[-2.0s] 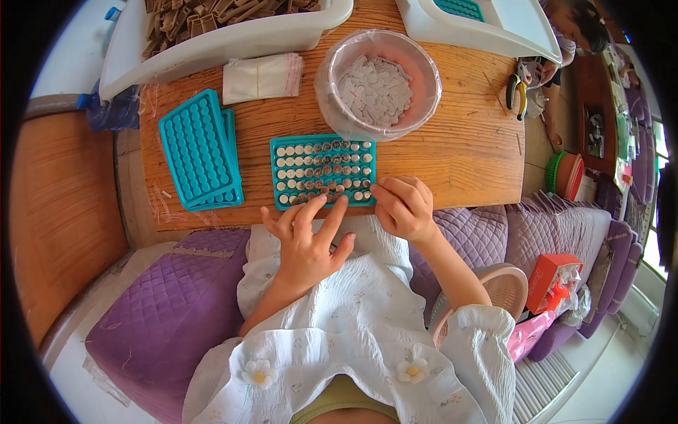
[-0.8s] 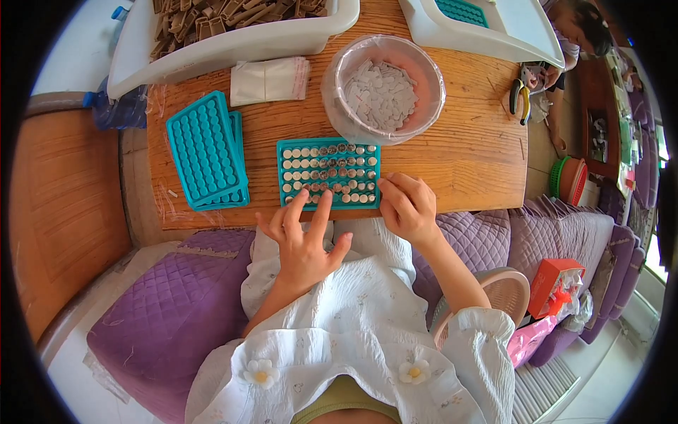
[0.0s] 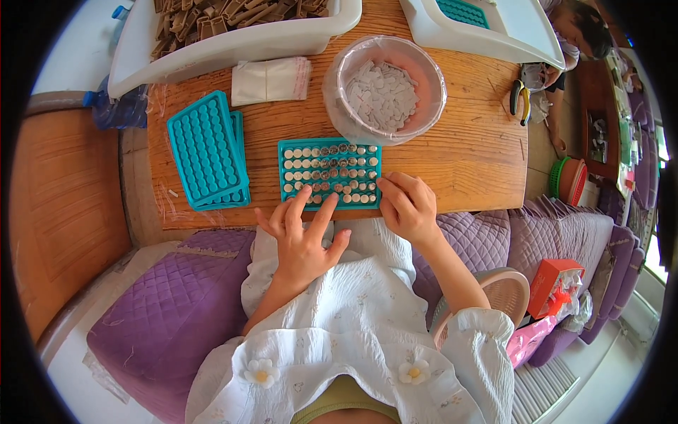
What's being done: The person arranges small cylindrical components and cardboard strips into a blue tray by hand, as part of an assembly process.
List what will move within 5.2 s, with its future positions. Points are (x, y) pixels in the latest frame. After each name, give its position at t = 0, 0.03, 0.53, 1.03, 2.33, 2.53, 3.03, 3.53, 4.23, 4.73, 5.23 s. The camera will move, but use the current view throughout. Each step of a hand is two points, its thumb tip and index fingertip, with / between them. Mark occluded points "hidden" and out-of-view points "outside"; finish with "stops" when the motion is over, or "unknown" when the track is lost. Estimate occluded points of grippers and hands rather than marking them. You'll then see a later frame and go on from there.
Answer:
left hand: (346, 230)/(336, 201) (346, 230)/(336, 201) (332, 230)/(328, 209) (346, 225)/(338, 197) (359, 234)/(352, 208) unknown
right hand: (386, 195)/(380, 181) (385, 195)/(380, 181) (377, 213)/(375, 196) (355, 236)/(351, 195) (373, 227)/(371, 200) (372, 225)/(368, 203) (375, 224)/(373, 201) (356, 231)/(354, 186) (360, 229)/(359, 188) (344, 234)/(341, 195) (353, 204)/(358, 160)

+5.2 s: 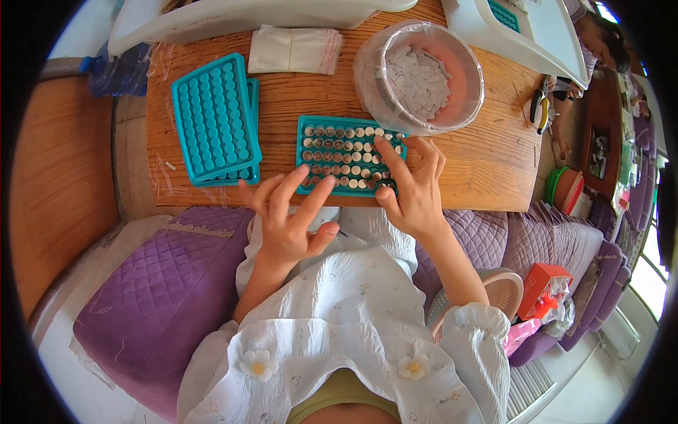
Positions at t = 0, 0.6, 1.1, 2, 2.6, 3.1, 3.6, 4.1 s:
left hand: (338, 224)/(327, 183) (365, 178)/(368, 142) (364, 172)/(365, 137) (259, 174)/(249, 140) (328, 212)/(348, 183) (288, 205)/(302, 177) (306, 216)/(311, 198) (261, 165)/(238, 138)
right hand: (373, 192)/(380, 146) (373, 183)/(385, 138) (382, 176)/(390, 142) (396, 172)/(399, 151) (382, 194)/(380, 178) (395, 188)/(391, 180) (390, 200)/(387, 190) (380, 201)/(377, 187)

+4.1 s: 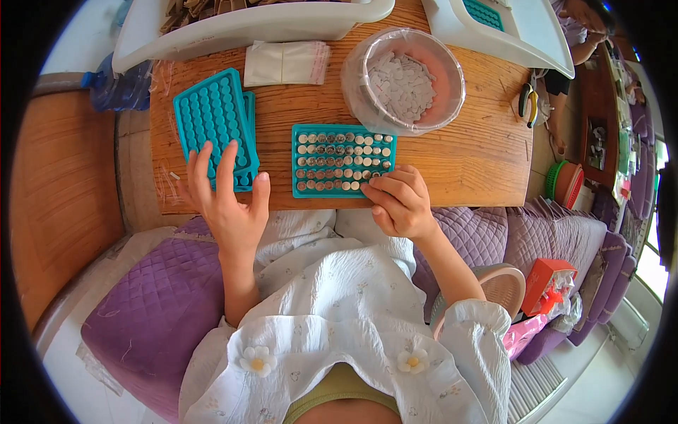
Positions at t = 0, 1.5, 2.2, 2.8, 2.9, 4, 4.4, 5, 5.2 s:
empty teal plastic tray: (215, 128) (215, 128) (211, 131) (211, 131) (213, 131) (208, 138) (249, 233) (116, 270) (129, 382)
left hand: (259, 173)/(237, 148) (261, 163)/(236, 141) (248, 168)/(227, 146) (254, 172)/(234, 148) (252, 171)/(233, 149) (209, 183)/(207, 181) (170, 298)/(167, 290) (127, 314)/(110, 296) (108, 370)/(97, 353)

